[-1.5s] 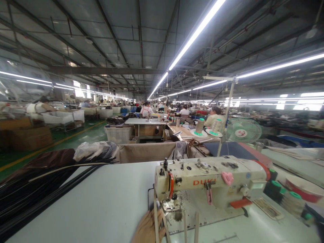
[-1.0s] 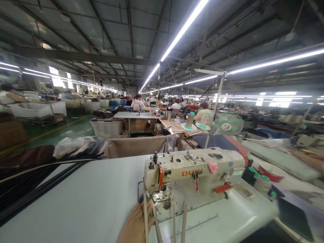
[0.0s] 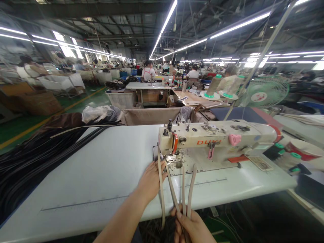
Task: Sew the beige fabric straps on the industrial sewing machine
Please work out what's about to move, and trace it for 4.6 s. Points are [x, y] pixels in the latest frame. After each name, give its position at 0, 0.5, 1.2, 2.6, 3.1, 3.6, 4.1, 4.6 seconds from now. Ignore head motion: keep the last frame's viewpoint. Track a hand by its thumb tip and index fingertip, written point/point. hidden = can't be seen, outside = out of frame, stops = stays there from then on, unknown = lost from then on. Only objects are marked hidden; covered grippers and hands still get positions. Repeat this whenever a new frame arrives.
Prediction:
beige fabric strap: [173, 190] [173, 191] [170, 181] hidden hidden hidden hidden hidden
beige fabric strap: [183, 194] [183, 194] [185, 194] [173, 189] [172, 191] [173, 194] stops
beige fabric strap: hidden hidden [197, 192] [180, 185] [179, 182] [183, 191] stops
beige fabric strap: [190, 193] [190, 194] [201, 197] [184, 183] [183, 183] [188, 192] stops
right hand: [176, 208]/[172, 213] [177, 210]/[172, 216] [187, 203]/[178, 209] [171, 188]/[169, 187] [171, 185]/[169, 187] [175, 199]/[171, 202] [175, 204]/[171, 207] [175, 205]/[171, 208]

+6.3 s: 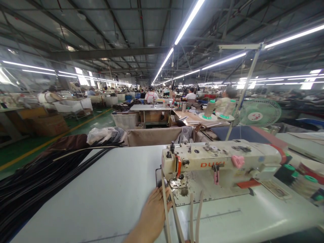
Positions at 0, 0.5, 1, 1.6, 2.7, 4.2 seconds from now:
beige fabric strap: [177, 219] [177, 222] [178, 228] [178, 230] stops

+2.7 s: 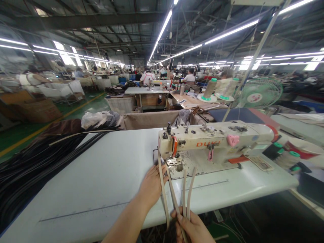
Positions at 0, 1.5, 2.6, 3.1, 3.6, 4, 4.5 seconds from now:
beige fabric strap: [174, 198] [174, 198] [170, 181] hidden hidden hidden hidden
beige fabric strap: [184, 197] [184, 198] [182, 197] [178, 196] [175, 194] [174, 193] [174, 196]
beige fabric strap: [189, 196] [189, 196] [194, 197] [192, 196] [187, 191] [184, 188] [185, 190]
right hand: [177, 211]/[172, 215] [177, 213]/[172, 216] [183, 203]/[173, 206] [179, 202]/[176, 194] [175, 196]/[175, 187] [172, 190]/[171, 183] [173, 195]/[170, 197]

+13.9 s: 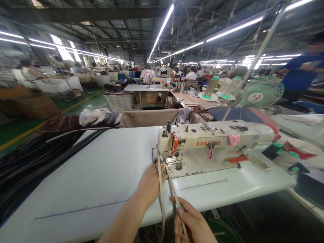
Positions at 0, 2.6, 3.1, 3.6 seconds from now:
beige fabric strap: [176, 199] [170, 183] [169, 183] [172, 192]

